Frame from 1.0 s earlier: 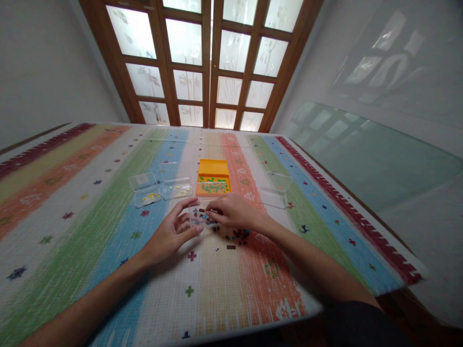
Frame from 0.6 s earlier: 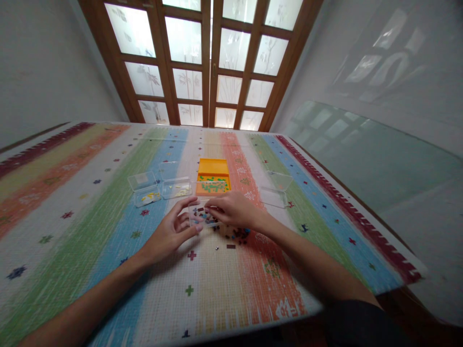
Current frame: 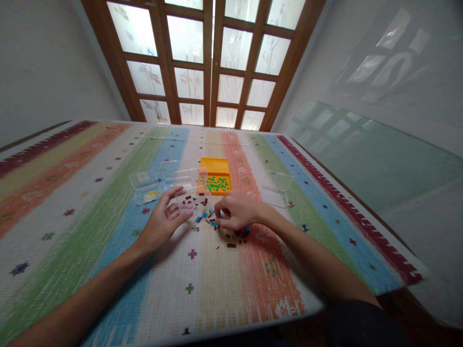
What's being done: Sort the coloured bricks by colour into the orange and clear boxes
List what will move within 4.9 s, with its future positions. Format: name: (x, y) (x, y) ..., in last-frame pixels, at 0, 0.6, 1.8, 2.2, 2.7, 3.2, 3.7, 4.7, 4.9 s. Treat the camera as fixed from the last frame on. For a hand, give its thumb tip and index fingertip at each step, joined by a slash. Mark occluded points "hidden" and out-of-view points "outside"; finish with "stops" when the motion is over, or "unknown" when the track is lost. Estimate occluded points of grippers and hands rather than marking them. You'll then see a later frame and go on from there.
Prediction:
right hand: (219, 222)/(218, 220) (215, 218)/(211, 219) (214, 218)/(213, 218) (213, 216)/(216, 218) (213, 216)/(216, 219) (214, 217)/(214, 220) (215, 216)/(213, 216) (217, 220)/(216, 217) (223, 209)/(219, 208)

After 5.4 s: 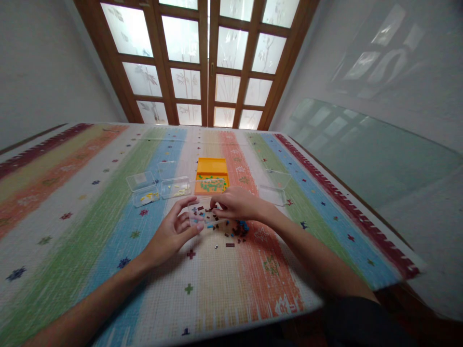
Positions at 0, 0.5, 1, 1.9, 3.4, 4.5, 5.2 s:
clear plastic box with hinged lid and brown bricks: (206, 208) (205, 207) (202, 205) (184, 193) (203, 205) (183, 190) (184, 191)
left hand: (203, 224)/(198, 201) (203, 223)/(196, 200) (200, 221)/(194, 197) (190, 207)/(180, 190) (201, 222)/(195, 199) (188, 207)/(177, 188) (188, 207)/(178, 188)
right hand: (215, 211)/(212, 211) (215, 209)/(214, 214) (219, 209)/(212, 212) (204, 225)/(205, 224) (212, 209)/(207, 211) (201, 225)/(200, 221) (202, 225)/(199, 224)

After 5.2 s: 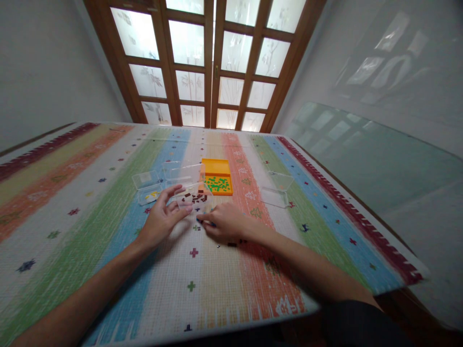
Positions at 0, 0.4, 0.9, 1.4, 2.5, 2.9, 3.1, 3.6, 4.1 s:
clear plastic box with hinged lid and brown bricks: (188, 190) (188, 190) (190, 192) (205, 204) (193, 195) (203, 203) (209, 206) (204, 204) (193, 196)
left hand: (192, 206)/(182, 187) (193, 206)/(183, 188) (193, 207)/(184, 188) (205, 222)/(200, 199) (197, 211)/(189, 191) (204, 220)/(198, 198) (207, 225)/(202, 201) (203, 220)/(196, 199) (197, 212)/(188, 193)
right hand: (205, 224)/(202, 223) (204, 225)/(202, 225) (205, 224)/(205, 225) (204, 212)/(201, 214) (199, 229)/(202, 228) (207, 210)/(208, 212) (208, 213)/(210, 217) (215, 206)/(215, 207) (218, 232)/(220, 228)

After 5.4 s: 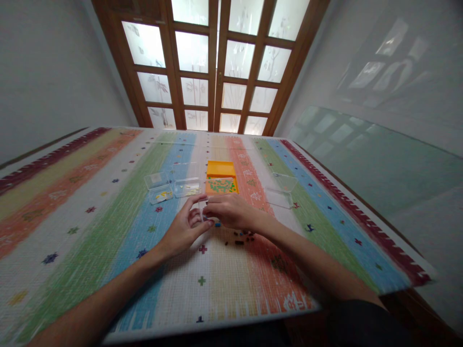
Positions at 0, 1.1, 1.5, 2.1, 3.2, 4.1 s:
right hand: (208, 215)/(207, 218) (210, 208)/(210, 214) (246, 207)/(241, 211) (252, 238)/(249, 234) (251, 237)/(250, 235) (255, 235)/(255, 239)

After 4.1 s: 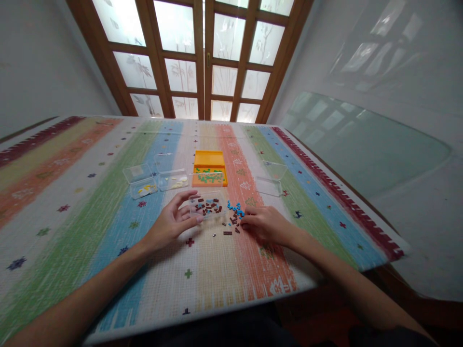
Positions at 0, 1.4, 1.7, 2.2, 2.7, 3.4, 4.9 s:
left hand: (202, 218)/(198, 194) (204, 221)/(200, 198) (205, 222)/(201, 198) (204, 221)/(200, 197) (204, 221)/(200, 197) (197, 208)/(193, 190) (202, 214)/(196, 193)
right hand: (244, 224)/(244, 228) (229, 210)/(229, 213) (210, 204)/(211, 208) (214, 201)/(211, 204) (213, 203)/(204, 205) (237, 197)/(230, 199) (239, 226)/(233, 225)

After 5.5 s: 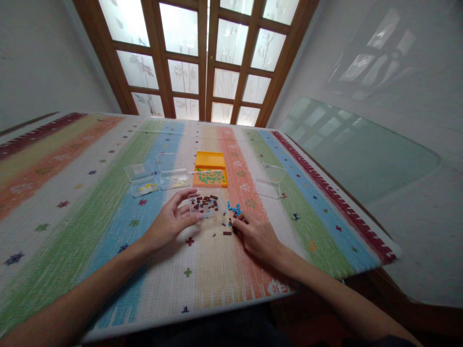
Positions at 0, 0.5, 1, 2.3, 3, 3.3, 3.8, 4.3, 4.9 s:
right hand: (239, 227)/(231, 229) (240, 225)/(236, 227) (216, 211)/(207, 211) (235, 228)/(232, 228) (245, 215)/(240, 216) (221, 205)/(217, 209) (220, 203)/(219, 205) (234, 205)/(232, 206) (233, 227)/(228, 228)

